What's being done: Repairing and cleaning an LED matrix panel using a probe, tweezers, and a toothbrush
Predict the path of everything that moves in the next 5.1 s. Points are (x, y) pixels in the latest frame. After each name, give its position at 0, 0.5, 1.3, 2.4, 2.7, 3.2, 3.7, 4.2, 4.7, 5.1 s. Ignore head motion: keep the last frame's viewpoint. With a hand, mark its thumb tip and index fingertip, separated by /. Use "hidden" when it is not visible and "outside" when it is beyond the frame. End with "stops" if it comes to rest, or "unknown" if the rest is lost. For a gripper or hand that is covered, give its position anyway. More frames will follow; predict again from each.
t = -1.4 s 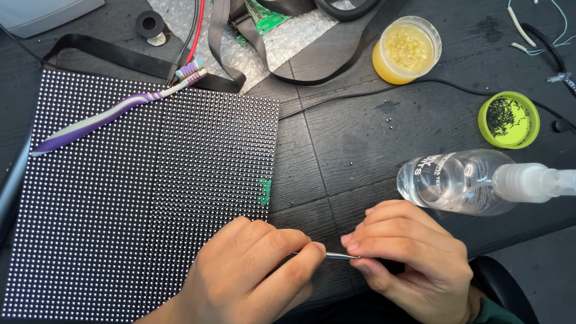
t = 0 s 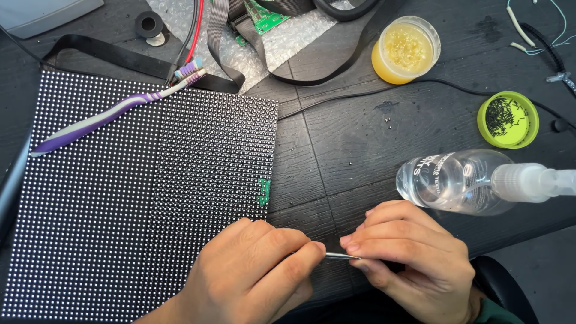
metal tweezers: (328, 255) (328, 254) (325, 255) (328, 255) (328, 253) (323, 248) (301, 222) (299, 221) (313, 230) (300, 213)
tiny black LED chip: (358, 258) (358, 258) (358, 260) (356, 259) (355, 257) (342, 251) (331, 246) (320, 241) stops
left hand: (309, 258)/(317, 250) (314, 274)/(318, 250) (309, 261)/(315, 251) (315, 267)/(318, 250) (317, 267)/(316, 249) (310, 258)/(311, 244) (285, 227)/(291, 219) (285, 227)/(290, 218) (296, 243)/(304, 228) (279, 224)/(289, 211)
right hand: (356, 263)/(352, 250) (355, 262)/(352, 249) (349, 262)/(354, 250) (349, 262)/(354, 250) (349, 260)/(355, 250) (351, 257)/(356, 249) (329, 244)/(320, 233) (327, 246)/(329, 225) (355, 239)/(350, 240) (347, 238)/(362, 251)

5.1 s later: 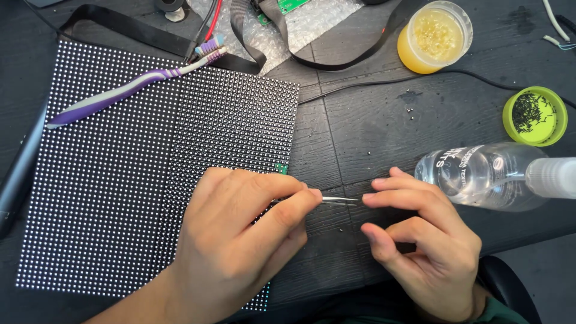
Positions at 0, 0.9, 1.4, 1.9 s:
metal tweezers: (325, 200) (323, 200) (348, 236) (327, 201)
left hand: (304, 210)/(314, 198) (305, 211)/(312, 200) (333, 240)/(336, 236) (302, 207)/(314, 200)
right hand: (368, 229)/(382, 243) (365, 230)/(382, 211) (363, 243)/(360, 234) (377, 236)/(381, 235)

